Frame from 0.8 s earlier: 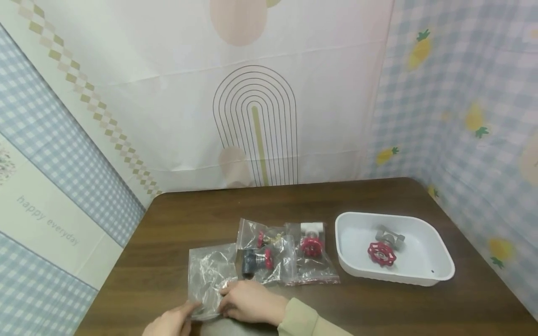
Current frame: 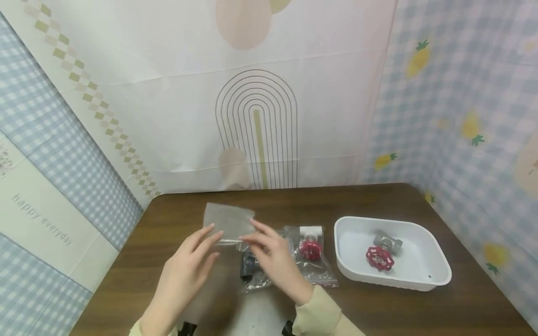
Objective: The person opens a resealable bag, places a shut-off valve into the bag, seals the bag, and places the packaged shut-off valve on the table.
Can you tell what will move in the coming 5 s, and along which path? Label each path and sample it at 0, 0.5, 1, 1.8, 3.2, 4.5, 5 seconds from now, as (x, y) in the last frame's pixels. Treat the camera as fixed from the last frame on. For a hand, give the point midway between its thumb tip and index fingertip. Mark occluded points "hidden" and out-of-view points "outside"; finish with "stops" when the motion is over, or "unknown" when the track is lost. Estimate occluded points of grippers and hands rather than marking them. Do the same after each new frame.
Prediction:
clear resealable plastic bag: (228, 224) (266, 216) (271, 215) (274, 219) (274, 243) (278, 244) (279, 242)
left hand: (222, 243) (259, 232) (269, 237) (270, 235) (268, 235) (267, 238) (269, 240)
right hand: (246, 243) (272, 232) (277, 235) (280, 234) (285, 238) (287, 231) (279, 238)

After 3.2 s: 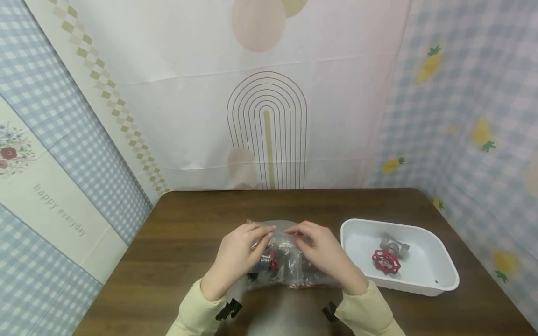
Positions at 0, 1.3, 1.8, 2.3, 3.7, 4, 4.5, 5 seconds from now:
clear resealable plastic bag: (281, 240) (285, 240) (286, 238) (286, 221) (275, 211) (271, 213) (269, 226) (281, 226)
left hand: (275, 232) (274, 235) (276, 237) (277, 236) (292, 243) (288, 243) (293, 242) (298, 249)
right hand: (292, 236) (293, 229) (286, 235) (282, 241) (292, 223) (291, 223) (285, 239) (286, 242)

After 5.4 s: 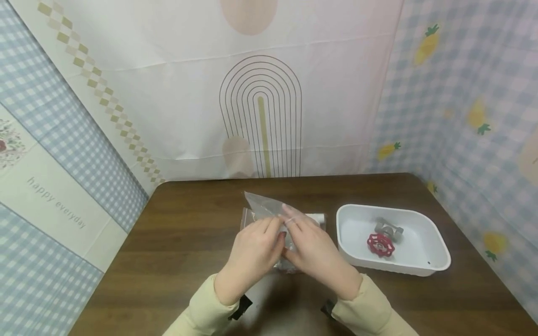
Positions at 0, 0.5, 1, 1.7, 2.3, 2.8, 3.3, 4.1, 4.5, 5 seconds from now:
left hand: (283, 229) (274, 221) (275, 222) (273, 216) (270, 216) (270, 217) stops
right hand: (283, 235) (282, 232) (285, 227) (312, 217) (404, 223) (375, 236) (372, 243) stops

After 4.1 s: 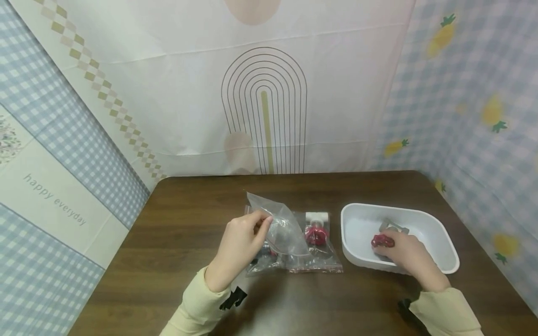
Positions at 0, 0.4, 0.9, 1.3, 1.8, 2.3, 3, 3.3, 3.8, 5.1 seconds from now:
clear resealable plastic bag: (281, 225) (280, 225) (279, 225) (281, 226) (281, 227) (282, 228) (279, 226) (280, 225) (282, 227) (297, 213)
steel shut-off valve with red handwheel: (388, 235) (387, 235) (384, 235) (378, 227) (359, 224) (334, 253) (300, 267) (307, 259) (311, 249) (316, 235)
left hand: (273, 221) (273, 221) (273, 221) (276, 222) (277, 222) (277, 222) (279, 225) (285, 230) (294, 245) (309, 250)
right hand: (377, 244) (376, 245) (374, 243) (372, 235) (360, 241) (339, 273) (308, 287) (308, 274) (307, 259) (311, 253)

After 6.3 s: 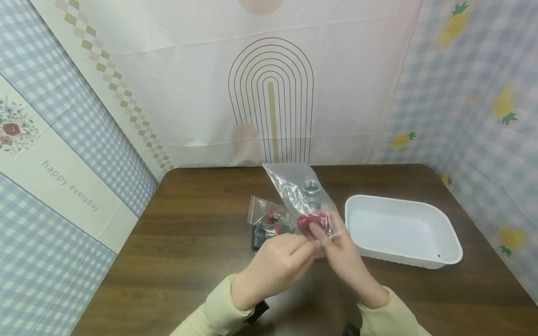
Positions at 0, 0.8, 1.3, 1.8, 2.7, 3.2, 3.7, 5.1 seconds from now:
clear resealable plastic bag: (303, 200) (304, 222) (301, 229) (294, 243) (288, 256) (291, 254) (300, 260) (308, 273)
steel shut-off valve with red handwheel: (314, 207) (302, 217) (291, 224) (290, 256) (281, 265) (286, 266) (301, 274) (312, 284)
left hand: (318, 248) (321, 259) (300, 236) (282, 226) (271, 234) (265, 234) (268, 238) (275, 269)
right hand: (312, 220) (299, 223) (292, 228) (293, 236) (320, 261) (328, 255) (330, 252) (337, 255)

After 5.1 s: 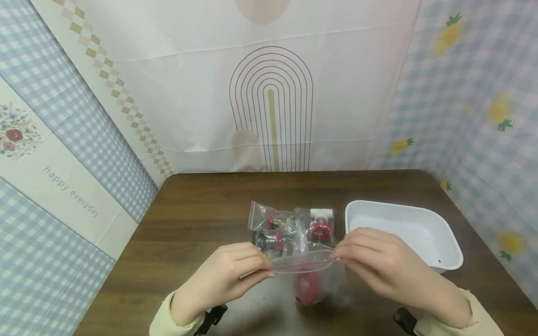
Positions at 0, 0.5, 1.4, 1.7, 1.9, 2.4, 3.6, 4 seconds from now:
steel shut-off valve with red handwheel: (314, 288) (305, 284) (302, 277) stops
left hand: (276, 274) (280, 263) (283, 254) (284, 251) (286, 252) (289, 253) (293, 250) (298, 250)
right hand: (338, 259) (341, 257) (339, 247) (340, 246) (341, 247) (343, 249) (339, 250) (307, 253)

